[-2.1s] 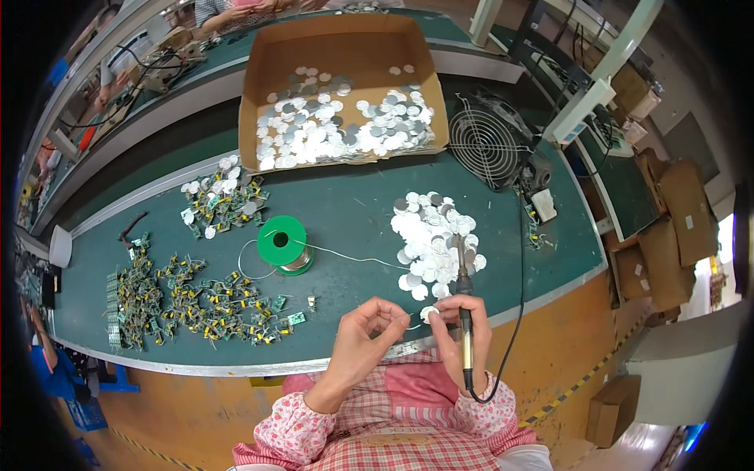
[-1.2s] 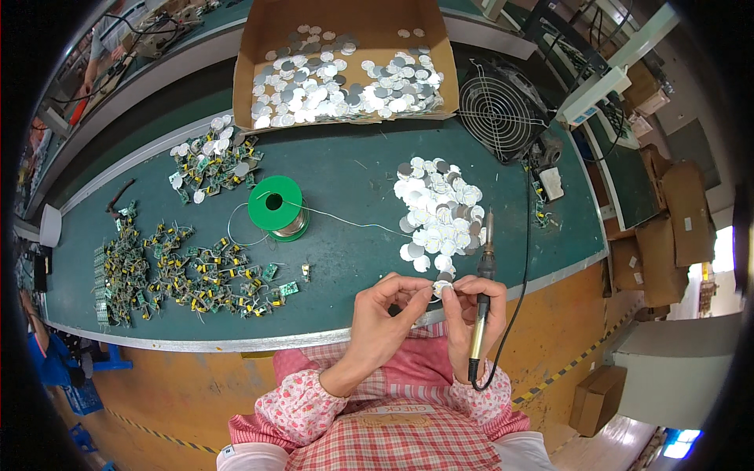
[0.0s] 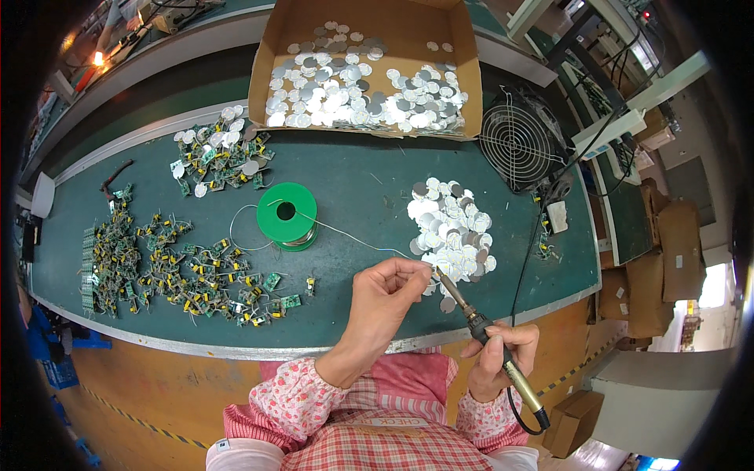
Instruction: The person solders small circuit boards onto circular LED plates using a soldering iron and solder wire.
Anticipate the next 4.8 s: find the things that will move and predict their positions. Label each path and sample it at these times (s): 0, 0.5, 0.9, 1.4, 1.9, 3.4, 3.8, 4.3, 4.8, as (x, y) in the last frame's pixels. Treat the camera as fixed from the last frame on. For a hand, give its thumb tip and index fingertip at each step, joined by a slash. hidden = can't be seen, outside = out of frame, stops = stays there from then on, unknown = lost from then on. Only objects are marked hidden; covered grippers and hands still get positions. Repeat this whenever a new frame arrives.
soldering iron: (490, 341) (485, 354) (483, 302) (488, 309) (483, 311) (478, 345) (515, 341) (501, 327) (450, 319)
small green circuit board with wires: hidden hidden hidden (415, 312) (414, 311) (397, 277) (408, 310) hidden hidden
round white LED plate: (437, 272) (440, 277) (447, 294) (452, 304) (448, 305) (428, 260) (445, 296) hidden hidden
small green circuit board with wires: (310, 285) (310, 285) (310, 285) (310, 285) (310, 285) (310, 285) (310, 285) (310, 285) (413, 314)
left hand: (427, 274)/(429, 271) (423, 279)/(428, 277) (432, 297)/(434, 293) (436, 316)/(433, 312) (433, 315)/(428, 308) (424, 273)/(423, 271) (420, 304)/(421, 295) (305, 285)/(297, 268) (401, 327)/(410, 298)
right hand: (491, 333)/(495, 327) (479, 345)/(488, 338) (454, 300)/(475, 286) (463, 307)/(478, 293) (459, 308)/(471, 294) (474, 341)/(482, 334) (518, 333)/(516, 328) (501, 317)/(499, 310) (402, 325)/(432, 301)

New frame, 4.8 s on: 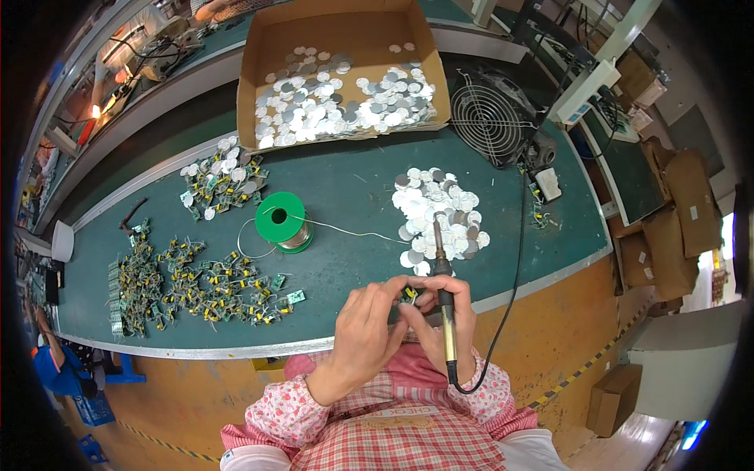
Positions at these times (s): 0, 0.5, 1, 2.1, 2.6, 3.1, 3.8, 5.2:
soldering iron: (447, 297) (469, 301) (472, 301) (470, 303) (483, 292) (454, 261) (477, 291) (498, 304)
small green circuit board with wires: (408, 294) (421, 304) (418, 311) (419, 309) (407, 315) (379, 296) (403, 300) hidden
round white LED plate: hidden hidden hidden hidden hidden hidden (440, 288) (424, 255)
left hand: (401, 310)/(402, 279) (413, 319)/(418, 304) (414, 328)/(418, 318) (425, 317)/(423, 300) (412, 323)/(414, 307) (398, 291)/(395, 285) (425, 292)/(420, 289) (410, 257)/(413, 255)
right hand: (401, 308)/(425, 280) (429, 304)/(454, 281) (437, 309)/(459, 286) (437, 310)/(455, 294) (449, 293)/(459, 284) (439, 260)/(440, 250) (444, 291)/(455, 282) (480, 295)/(481, 278)

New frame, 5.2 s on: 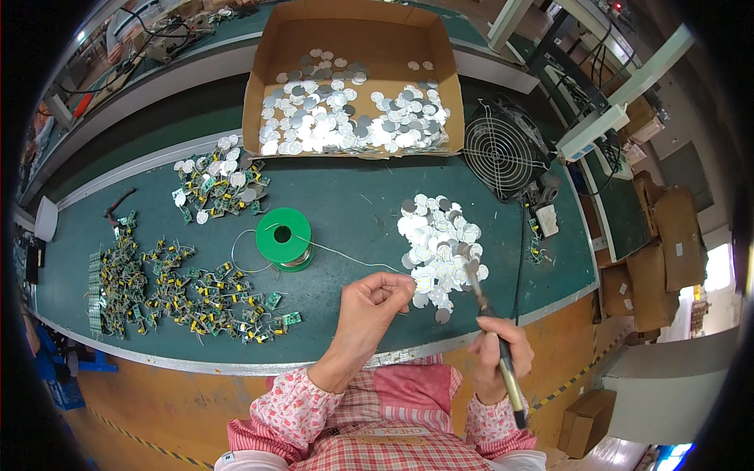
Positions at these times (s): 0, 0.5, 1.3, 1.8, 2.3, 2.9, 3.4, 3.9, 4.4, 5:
soldering iron: (496, 338) (475, 345) (463, 309) (492, 341) (485, 343) (477, 344) (467, 311) (473, 308) (475, 309) (491, 326)
small green circuit board with wires: hidden hidden hidden hidden hidden hidden hidden (406, 320) (405, 319) (386, 299)
round white LED plate: (424, 284) (422, 276) (435, 299) (417, 280) (421, 279) (419, 279) (438, 305) (439, 305) (440, 308) (422, 282)
left hand: (411, 286)/(413, 283) (412, 283)/(412, 283) (415, 301)/(420, 295) (402, 284)/(406, 280) (408, 282)/(411, 281) (406, 286)/(410, 283) (420, 305)/(423, 304) (429, 321)/(429, 319) (427, 318)/(422, 316) (412, 293)/(413, 290)
right hand: (479, 329)/(482, 313) (469, 334)/(465, 322) (442, 307)/(451, 294) (480, 331)/(484, 318) (470, 339)/(476, 325) (465, 338)/(470, 322) (442, 305)/(459, 291) (444, 306)/(462, 289) (447, 310)/(465, 293) (467, 317)/(484, 307)

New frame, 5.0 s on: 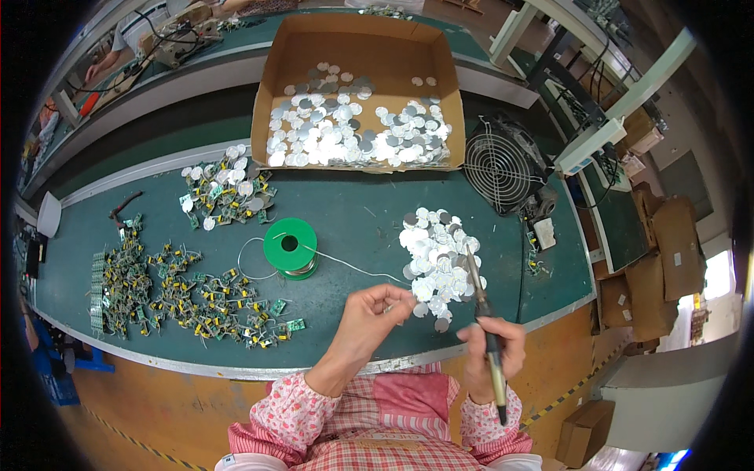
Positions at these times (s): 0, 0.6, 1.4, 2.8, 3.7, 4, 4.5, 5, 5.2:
soldering iron: (489, 334) (471, 354) (499, 347) (510, 339) (448, 332) (467, 349) (466, 357) (440, 283) (447, 292)
small green circuit board with wires: (388, 309) (386, 298) (366, 319) hidden hidden hidden hidden hidden hidden
round white LED plate: (423, 292) (421, 281) (403, 298) hidden hidden hidden hidden hidden hidden
small green circuit board with wires: (295, 324) (295, 324) (295, 324) (295, 324) (379, 317) (420, 356) (397, 344) (374, 332) (374, 326)
left hand: (413, 303)/(414, 300) (410, 289)/(411, 289) (380, 305)/(381, 300) (284, 388)/(282, 387) (375, 322)/(371, 300) (414, 362)/(411, 343) (424, 363)/(425, 353) (396, 331)/(395, 326) (396, 324)/(395, 320)
right hand: (465, 326)/(482, 317) (462, 346)/(467, 333) (498, 337)/(495, 324) (513, 331)/(511, 319) (411, 336)/(434, 315) (435, 341)/(453, 330) (434, 350)/(450, 340) (420, 290)/(430, 279) (420, 294)/(433, 285)

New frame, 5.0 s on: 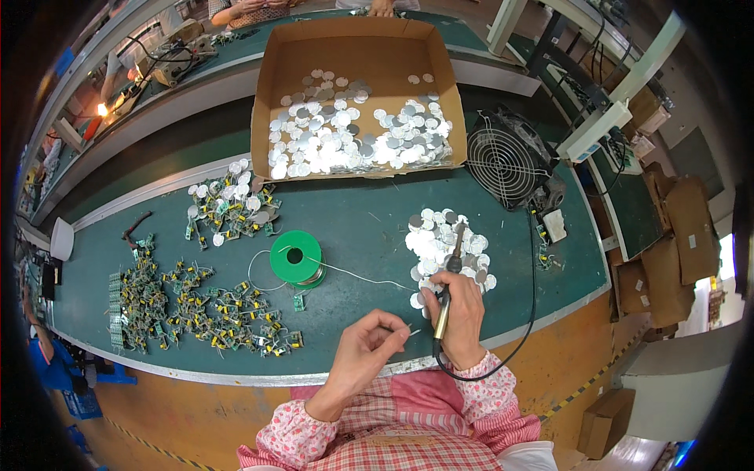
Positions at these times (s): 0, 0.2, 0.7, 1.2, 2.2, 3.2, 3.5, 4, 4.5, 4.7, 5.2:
soldering iron: (449, 283) (456, 291) (472, 330) (474, 329) (478, 354) (471, 314) (475, 315) (471, 316) (496, 339) (485, 351) (476, 354)
small green circuit board with wires: (383, 336) (383, 330) (400, 342) (400, 339) hidden (409, 329) (409, 327) (408, 328) (394, 301) (389, 297) (387, 299)
round white LED plate: hidden (426, 291) (433, 333) (434, 330) (425, 294) (437, 313) (441, 315) (440, 316) (427, 289) (421, 283) (421, 281)
left hand: (405, 333)/(404, 328) (406, 326)/(404, 322) (420, 334)/(417, 330) (422, 332)/(424, 325) (414, 297)/(417, 293) (428, 323)/(431, 322) (429, 327)/(428, 327) (423, 329)/(422, 324) (418, 302)/(419, 299) (415, 293)/(415, 290) (412, 293)/(413, 290)
right hand: (429, 291)/(438, 280) (429, 295)/(441, 286) (439, 331)/(452, 323) (441, 328)/(453, 320) (469, 345)/(473, 332) (446, 315)/(461, 300) (450, 314)/(460, 301) (448, 317)/(454, 304) (481, 330)/(490, 320) (479, 344)/(483, 329) (468, 346)/(470, 334)

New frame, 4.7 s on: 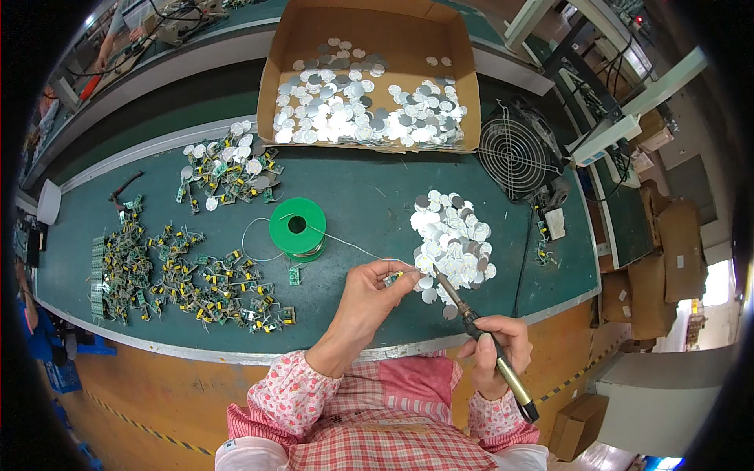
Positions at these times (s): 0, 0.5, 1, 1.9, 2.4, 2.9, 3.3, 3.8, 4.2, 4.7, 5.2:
soldering iron: (487, 340) (477, 343) (486, 352) (483, 331) (428, 324) (468, 321) (438, 264) (474, 303) (475, 313) (475, 317) (481, 314)
small green circuit board with wires: (295, 276) (295, 276) (295, 276) (356, 302) (384, 313) (385, 328) (373, 318) (384, 312) (396, 316) (396, 318) (393, 306)
left hand: (417, 276)/(417, 273) (415, 276)/(415, 273) (417, 279)/(417, 278) (306, 289)/(298, 278) (381, 323)/(373, 309) (406, 333)/(406, 321) (397, 312)/(395, 309) (410, 307)/(407, 303) (424, 314)/(419, 311) (422, 317)/(423, 310) (419, 303)/(420, 299)
right hand: (482, 333)/(485, 318) (470, 334)/(472, 322) (472, 342)/(475, 331) (481, 324)/(478, 311) (401, 327)/(417, 311) (444, 317)/(457, 308) (438, 267)/(432, 247) (445, 304)/(456, 292) (442, 313)/(457, 300) (442, 316)/(456, 308) (458, 308)/(467, 292)

